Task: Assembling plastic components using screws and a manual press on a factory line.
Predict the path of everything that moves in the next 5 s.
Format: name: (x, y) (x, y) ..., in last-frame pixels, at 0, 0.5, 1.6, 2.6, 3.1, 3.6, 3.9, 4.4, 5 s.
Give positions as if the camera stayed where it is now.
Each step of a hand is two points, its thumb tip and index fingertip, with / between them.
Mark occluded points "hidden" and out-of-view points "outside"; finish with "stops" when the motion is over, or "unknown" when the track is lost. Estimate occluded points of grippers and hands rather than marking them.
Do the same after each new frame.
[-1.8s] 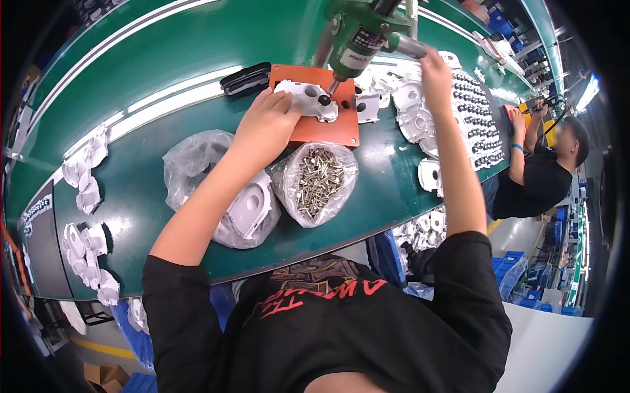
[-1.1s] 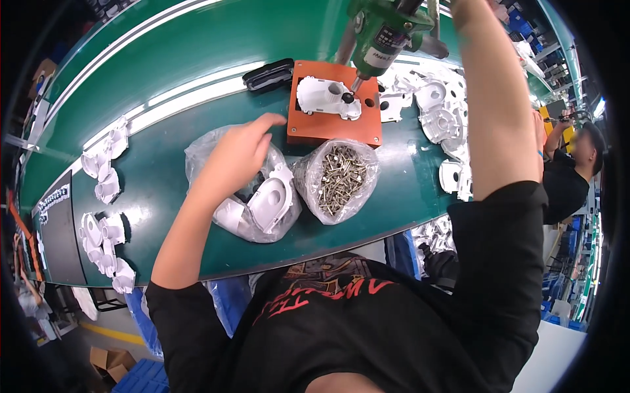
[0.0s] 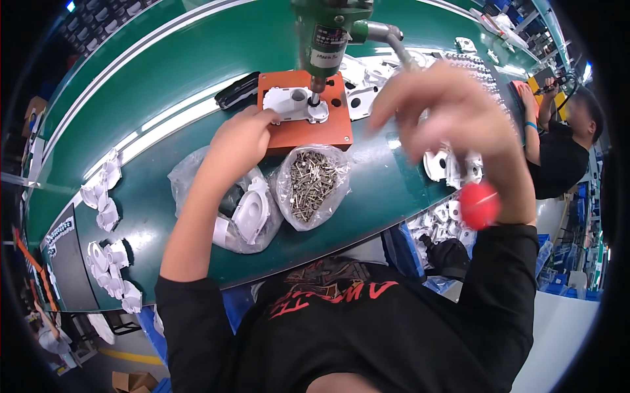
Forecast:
press lever with red knob: (421, 84) (398, 1) stops
white plastic housing assembly: (295, 104) (295, 104) (202, 75) (198, 57) stops
white plastic housing with socket: (117, 253) (117, 253) (117, 253) (124, 242) (269, 209) (292, 209) (291, 220) (293, 205) (307, 96)
white plastic cover plate with hole: (361, 101) (361, 101) (373, 111) (420, 133) (325, 187) (315, 234) (311, 231) (308, 202) (309, 105)
left hand: (259, 129)/(272, 120) (231, 249)/(245, 247) (213, 91)/(194, 77) (117, 235)/(113, 241) (267, 214)/(250, 188) (295, 223)/(277, 195) (296, 230)/(282, 203) (299, 222)/(279, 202) (279, 109)/(280, 98)
right hand: (426, 142)/(376, 126) outside (366, 118)/(382, 96) (434, 126)/(417, 108) (347, 186)/(322, 150) (324, 223)/(316, 166) (316, 240)/(299, 178) (301, 207)/(300, 143) (307, 187)/(305, 178)

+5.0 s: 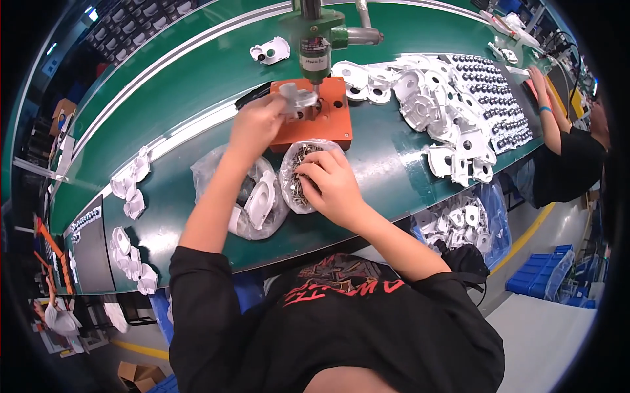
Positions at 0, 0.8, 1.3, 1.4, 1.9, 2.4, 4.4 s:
white plastic housing with socket: (298, 98) (312, 101) (307, 107) stops
left hand: (281, 113)/(282, 104) (301, 114)/(299, 106) (298, 111)/(296, 106) (293, 115)/(294, 109) (230, 188)/(228, 182) (237, 184)/(231, 174) (300, 82)/(300, 77)
right hand: (304, 178)/(302, 170) (308, 178)/(306, 172) (307, 178)/(302, 168) (305, 178)/(301, 169) (296, 175)/(299, 166) (297, 171)/(298, 164) (383, 160)/(379, 154)

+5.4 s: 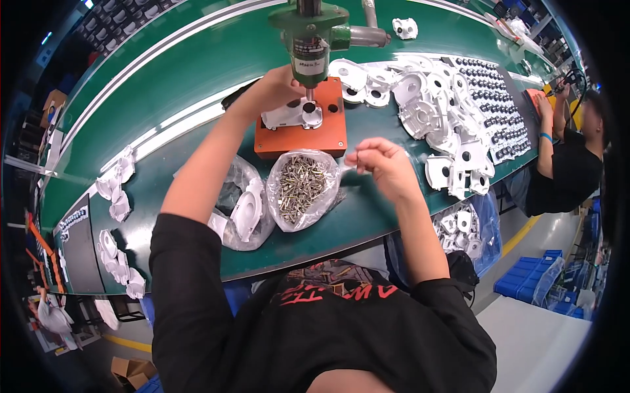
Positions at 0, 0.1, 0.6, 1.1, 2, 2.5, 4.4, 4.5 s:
press lever with red knob: (369, 12) (369, 12) (369, 12) (369, 12) outside (388, 99) (363, 14) (363, 14)
white plastic housing with socket: (291, 113) (291, 113) (294, 109) (293, 109) (306, 105) (282, 113) (179, 69) (179, 69)
white plastic housing with socket: hidden hidden (109, 254) (109, 254) (109, 254) (109, 254) (114, 246) (115, 238)
white plastic cover plate with hole: (471, 158) (471, 158) (471, 158) (471, 158) hidden hidden (453, 162) (424, 160)
small metal screw: (349, 160) (352, 134) (316, 99) (319, 99) hidden hidden hidden hidden
left hand: (308, 96)/(307, 84) (300, 102)/(297, 88) (297, 125)/(287, 104) (299, 124)/(291, 104) (312, 122)/(313, 107) (287, 128)/(287, 112) (117, 245)/(114, 242) (114, 236)/(112, 234)
right hand: (362, 151)/(357, 147) (361, 130)/(358, 124) (314, 99)/(320, 93) (320, 101)/(325, 96) outside (402, 229)/(397, 196) (447, 172)/(458, 151) (427, 176)/(435, 142)

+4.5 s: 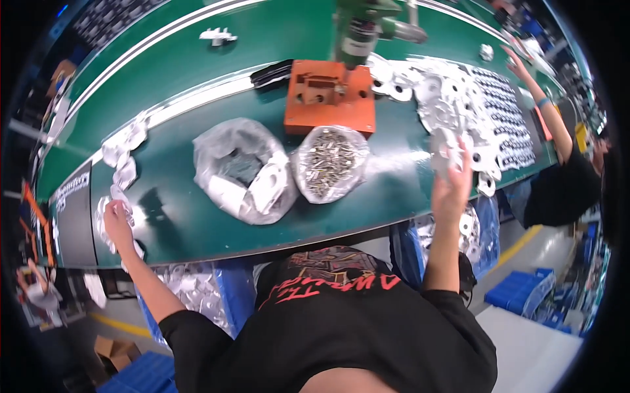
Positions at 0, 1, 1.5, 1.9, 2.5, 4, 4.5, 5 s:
white plastic housing with socket: (120, 199) (259, 182) (275, 116) (329, 91) stops
white plastic cover plate with hole: (446, 152) (295, 181) (310, 129) (331, 99) hidden hidden hidden hidden
small black round cap: hidden hidden hidden hidden hidden (288, 86) (340, 81) (344, 89)
small metal screw: hidden hidden hidden hidden hidden (358, 136) (377, 114) (361, 91)
left hand: (116, 201)/(114, 200) (265, 167)/(266, 148) (244, 168)/(261, 133) (303, 113)/(304, 104) (315, 95)/(314, 85) (279, 82)/(275, 80) (337, 70)/(330, 71) (348, 78)/(347, 68)
right hand: (447, 168)/(455, 140) (291, 222)/(305, 149) (283, 187)/(328, 86) (324, 165)/(326, 133) (324, 164)/(323, 153) (360, 144)/(360, 133) (380, 115)/(380, 112) (365, 90)/(365, 86)

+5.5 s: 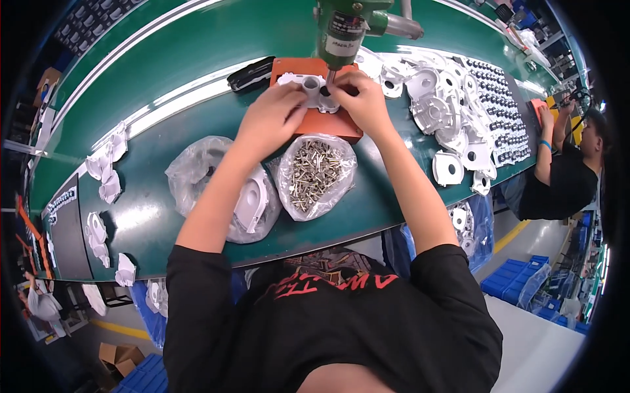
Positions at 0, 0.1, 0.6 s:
press lever with red knob: (407, 9) (407, 9) outside
right hand: (333, 90)/(332, 84) (337, 99)/(331, 88) outside

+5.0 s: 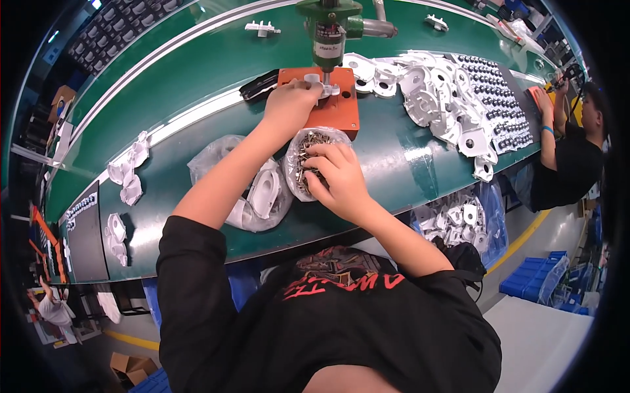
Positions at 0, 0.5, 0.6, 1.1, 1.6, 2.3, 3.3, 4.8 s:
small black round cap: hidden hidden hidden hidden (238, 153) (324, 91) stops
small metal screw: hidden hidden hidden hidden hidden hidden (347, 113) (332, 88)
left hand: (307, 98)/(308, 93) (305, 102)/(310, 96) (305, 106)/(309, 101) (246, 187)/(248, 181) (237, 156)/(233, 154) (315, 82)/(319, 83) (306, 102)/(304, 87) (317, 115)/(320, 102)
right hand: (310, 174)/(310, 163) (312, 169)/(310, 152) (312, 166)/(309, 150) (309, 160)/(309, 155) (309, 159)/(306, 149) (308, 155)/(311, 149) (351, 111)/(347, 105) (344, 104)/(333, 93)

